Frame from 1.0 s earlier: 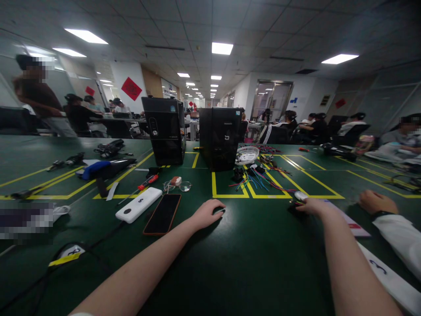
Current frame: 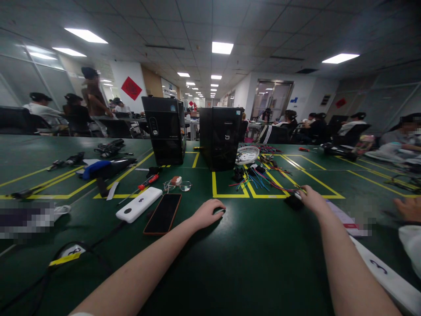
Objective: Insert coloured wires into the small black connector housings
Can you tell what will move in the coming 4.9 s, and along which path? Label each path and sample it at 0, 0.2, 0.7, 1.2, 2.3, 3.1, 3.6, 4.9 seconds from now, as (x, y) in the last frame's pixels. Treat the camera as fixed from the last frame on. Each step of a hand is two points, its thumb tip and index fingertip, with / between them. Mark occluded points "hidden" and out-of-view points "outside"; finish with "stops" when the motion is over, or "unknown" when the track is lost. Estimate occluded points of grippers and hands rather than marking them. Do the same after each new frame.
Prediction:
small black connector with coloured wires: (294, 202) (295, 202) (293, 202) (290, 200) (287, 196) (288, 196) (287, 196) (285, 199)
right hand: (298, 190)/(299, 190) (295, 191)/(298, 190) (295, 197)/(292, 195) (294, 197)/(289, 194) (289, 195)/(287, 191) (297, 191)/(297, 189) (293, 192)/(291, 189) (291, 197)/(286, 196)

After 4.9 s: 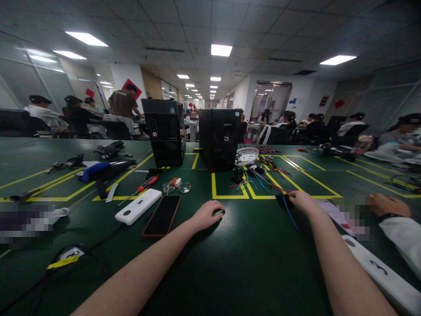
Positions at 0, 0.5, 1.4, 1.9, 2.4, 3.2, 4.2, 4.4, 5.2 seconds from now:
small black connector with coloured wires: (284, 200) (285, 201) (281, 203) (232, 211) (229, 212) (225, 217) stops
left hand: (222, 215)/(226, 212) (223, 215)/(226, 212) (223, 215)/(226, 212) (220, 201)/(222, 202) (218, 200)/(224, 211) (220, 215)/(227, 209) (225, 216)/(229, 212) (224, 213)/(228, 211) (225, 213)/(222, 214)
right hand: (290, 198)/(286, 197) (291, 197)/(288, 198) (287, 200)/(284, 203) (238, 207)/(235, 209) (239, 207)/(234, 208) (233, 213)/(227, 215) (235, 215)/(230, 217) (232, 214)/(227, 216) (230, 213)/(227, 216)

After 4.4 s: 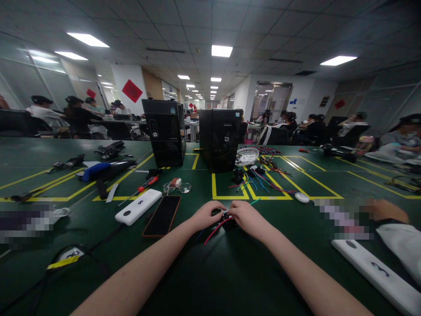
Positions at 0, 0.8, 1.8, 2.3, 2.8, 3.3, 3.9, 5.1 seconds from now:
small black connector with coloured wires: (228, 220) (226, 218) (224, 211) (224, 215) (226, 217) stops
left hand: (224, 213)/(228, 211) (225, 213)/(222, 215) (219, 205)/(216, 209) (214, 209)/(220, 201) (226, 224)/(229, 213) stops

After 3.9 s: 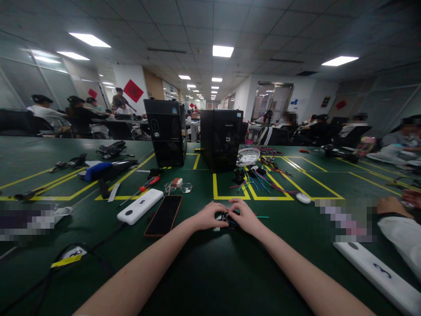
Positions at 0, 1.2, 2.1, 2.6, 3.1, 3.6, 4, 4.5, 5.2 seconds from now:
small black connector with coloured wires: (227, 219) (228, 221) (230, 220) (227, 217) (293, 208) (298, 206) stops
right hand: (231, 213)/(230, 215) (231, 208)/(232, 211) (244, 218)/(243, 215) (231, 216)/(229, 207) (290, 206)/(296, 207) (304, 197)/(305, 199) (298, 197)/(298, 199) (300, 198)/(299, 197) (297, 201)/(293, 199)

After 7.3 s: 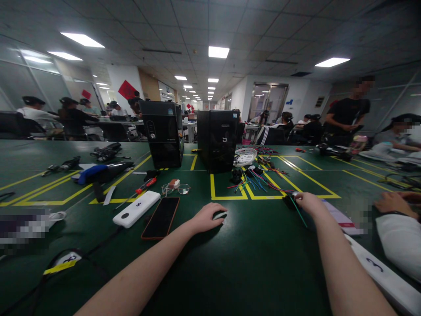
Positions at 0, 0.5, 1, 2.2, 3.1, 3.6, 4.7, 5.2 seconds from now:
small black connector with coloured wires: (290, 200) (290, 200) (237, 208) (219, 214) (217, 213) stops
right hand: (298, 200)/(293, 200) (298, 201)/(293, 201) (244, 205)/(238, 206) (220, 224)/(217, 208) (223, 218)/(216, 208) (221, 216)/(217, 213) (225, 211)/(222, 208) (224, 211)/(221, 210)

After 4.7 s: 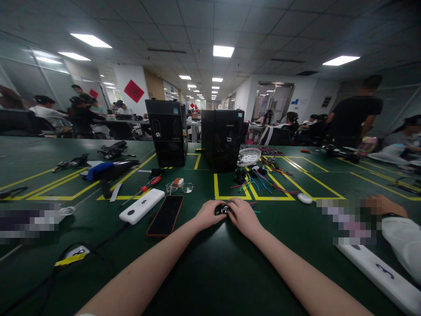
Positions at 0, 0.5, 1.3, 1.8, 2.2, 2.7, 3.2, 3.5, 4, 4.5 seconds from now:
right hand: (230, 211)/(227, 207) (229, 211)/(225, 210) (228, 213)/(226, 210) (234, 207)/(231, 208) (233, 206)/(231, 208) (234, 207)/(233, 207) (234, 206)/(233, 208) (238, 202)/(236, 202) (227, 216)/(227, 215) (232, 208)/(229, 209)

